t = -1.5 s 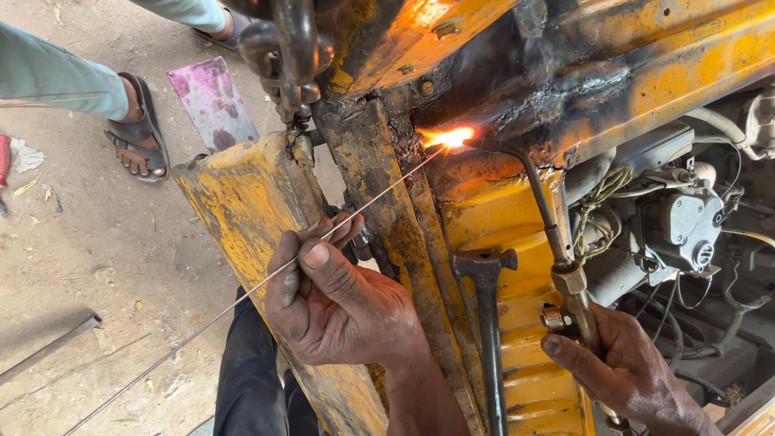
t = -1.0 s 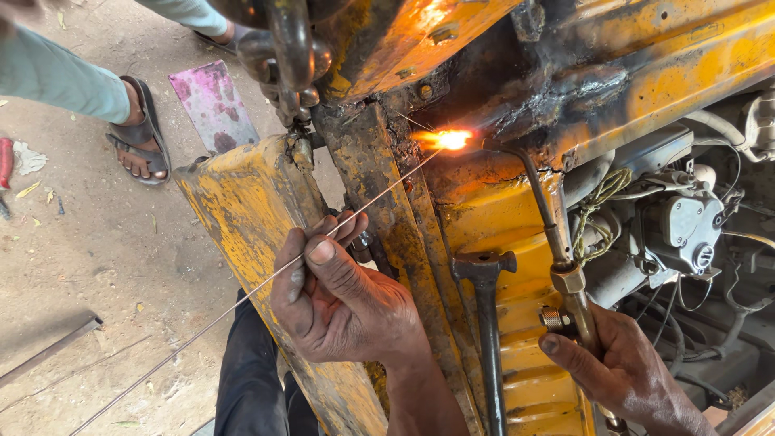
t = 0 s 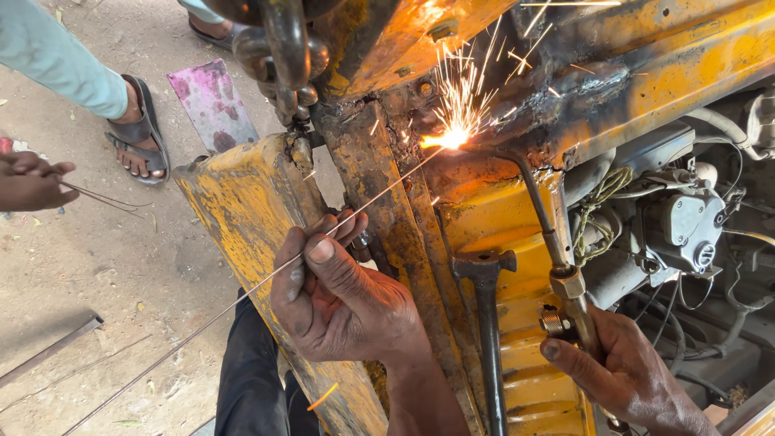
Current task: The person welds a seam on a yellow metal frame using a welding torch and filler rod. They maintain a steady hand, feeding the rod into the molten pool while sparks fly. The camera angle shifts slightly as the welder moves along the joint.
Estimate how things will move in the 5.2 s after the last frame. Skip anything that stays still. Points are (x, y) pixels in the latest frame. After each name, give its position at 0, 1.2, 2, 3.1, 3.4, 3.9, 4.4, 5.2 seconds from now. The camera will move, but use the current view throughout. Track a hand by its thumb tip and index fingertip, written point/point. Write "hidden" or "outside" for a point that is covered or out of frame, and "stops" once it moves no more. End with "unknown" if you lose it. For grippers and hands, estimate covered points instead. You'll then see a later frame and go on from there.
left hand: (317, 246)/(299, 234) (325, 238)/(301, 228) (331, 234)/(310, 219) (331, 238)/(309, 229) (330, 236)/(312, 228) (335, 232)/(320, 230) (335, 231)/(321, 226) (341, 232)/(326, 231)

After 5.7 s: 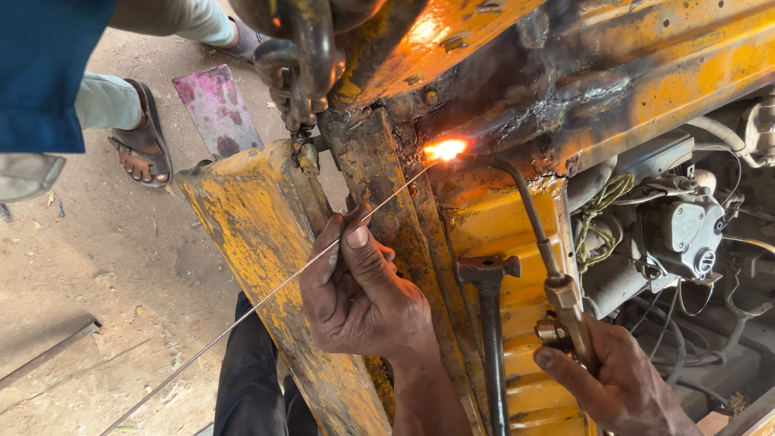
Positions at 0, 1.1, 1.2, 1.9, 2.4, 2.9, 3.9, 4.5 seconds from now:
thin copper filler rod: (268, 297) (253, 308) (252, 309) (256, 304) (262, 299) (257, 300) (249, 304) (257, 296)
left hand: (353, 232)/(338, 228) (302, 278)/(263, 261) (301, 277)/(264, 262) (307, 272)/(277, 259) (310, 266)/(280, 258) (303, 266)/(271, 253) (303, 264)/(282, 253) (308, 260)/(281, 248)
right hand: (542, 356)/(566, 361) (558, 338)/(566, 355) (554, 336)/(559, 353) (551, 337)/(556, 349) (545, 338)/(552, 347) (545, 342)/(551, 350) (540, 337)/(543, 345) (538, 338)/(548, 353)

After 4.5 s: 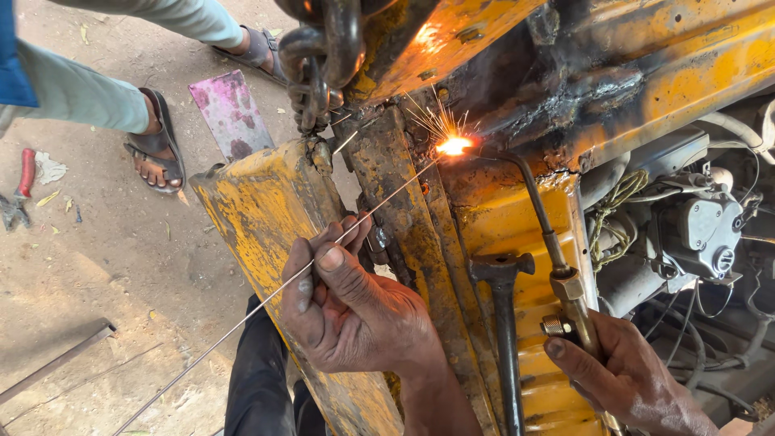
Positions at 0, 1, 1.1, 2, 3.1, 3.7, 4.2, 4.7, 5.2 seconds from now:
thin copper filler rod: (276, 292) (280, 289) (282, 286) (282, 288) (285, 287) (291, 284) stops
left hand: (326, 256)/(298, 245) (325, 257)/(296, 243) (325, 255)/(296, 242) (332, 249)/(306, 237) (333, 248)/(311, 236) (339, 243)/(319, 229) (340, 243)/(318, 231) (342, 244)/(320, 232) (345, 244)/(322, 236)
right hand: (553, 338)/(564, 355) (550, 338)/(565, 356) (551, 337)/(559, 355) (554, 349)/(564, 357) (551, 340)/(560, 353) (542, 340)/(552, 353) (544, 339)/(556, 354) (550, 352)/(553, 334) (542, 340)/(554, 354)

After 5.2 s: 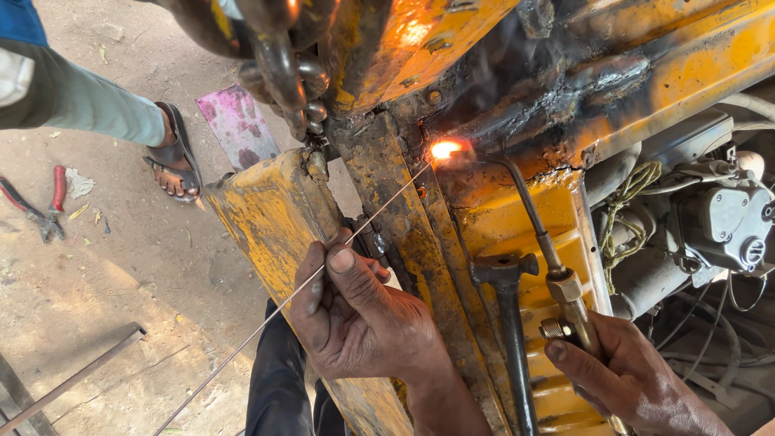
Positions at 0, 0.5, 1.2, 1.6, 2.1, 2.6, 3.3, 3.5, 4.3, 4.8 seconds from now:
left hand: (337, 255)/(316, 247) (336, 253)/(317, 244) (336, 253)/(322, 246) (347, 248)/(331, 241) (347, 245)/(329, 239) (351, 243)/(333, 237) (358, 238)/(340, 230) (359, 239)/(343, 230) (316, 279)/(297, 269) (309, 287)/(278, 278)
right hand: (553, 341)/(567, 355) (551, 343)/(563, 355) (550, 346)/(562, 356) (547, 346)/(557, 350) (546, 347)/(558, 351) (547, 347)/(552, 343) (541, 345)/(559, 355) (541, 344)/(553, 348) (551, 349)/(559, 365) (546, 348)/(553, 354)

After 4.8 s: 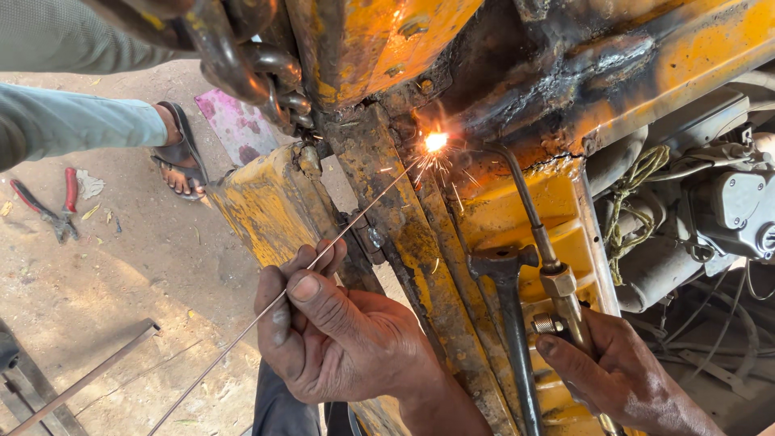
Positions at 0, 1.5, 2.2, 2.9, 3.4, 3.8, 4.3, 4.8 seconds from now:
left hand: (299, 282)/(269, 274) (304, 274)/(279, 262) (305, 272)/(278, 259) (315, 265)/(287, 249) (318, 264)/(288, 251) (316, 263)/(288, 248) (317, 264)/(289, 249) (319, 257)/(295, 243)
right hand: (549, 340)/(558, 346) (537, 342)/(545, 348) (540, 345)/(547, 346) (547, 327)/(541, 337) (543, 324)/(540, 332) (544, 325)/(540, 331) (542, 324)/(534, 327) (531, 348)/(548, 350)

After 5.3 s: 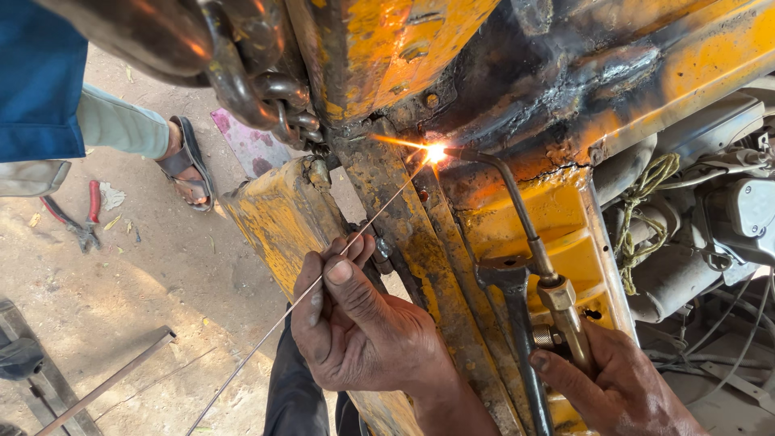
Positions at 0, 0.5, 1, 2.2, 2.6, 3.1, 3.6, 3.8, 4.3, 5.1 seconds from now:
brass gas welding torch: (557, 294) (557, 294) (553, 296) (551, 291) (555, 284) (550, 281) stops
thin copper filler rod: (304, 296) (303, 297) (306, 293) (353, 294) (368, 294) (369, 300) (376, 302) (379, 303) (382, 304) (394, 299)
left hand: (331, 266)/(313, 251) (333, 267)/(314, 250) (333, 266)/(316, 251) (374, 261)/(348, 255) (377, 296)/(349, 286) (376, 298)/(354, 297) (383, 291)/(363, 289) (386, 293)/(367, 287) (389, 289)/(372, 278) (402, 279)/(389, 268)
right hand: (543, 358)/(553, 362) (542, 358)/(559, 366) (543, 364)/(558, 363) (541, 359)/(535, 342) (548, 358)/(557, 350) (548, 354)/(560, 357) (543, 353)/(556, 356) (544, 350)/(558, 350) stops

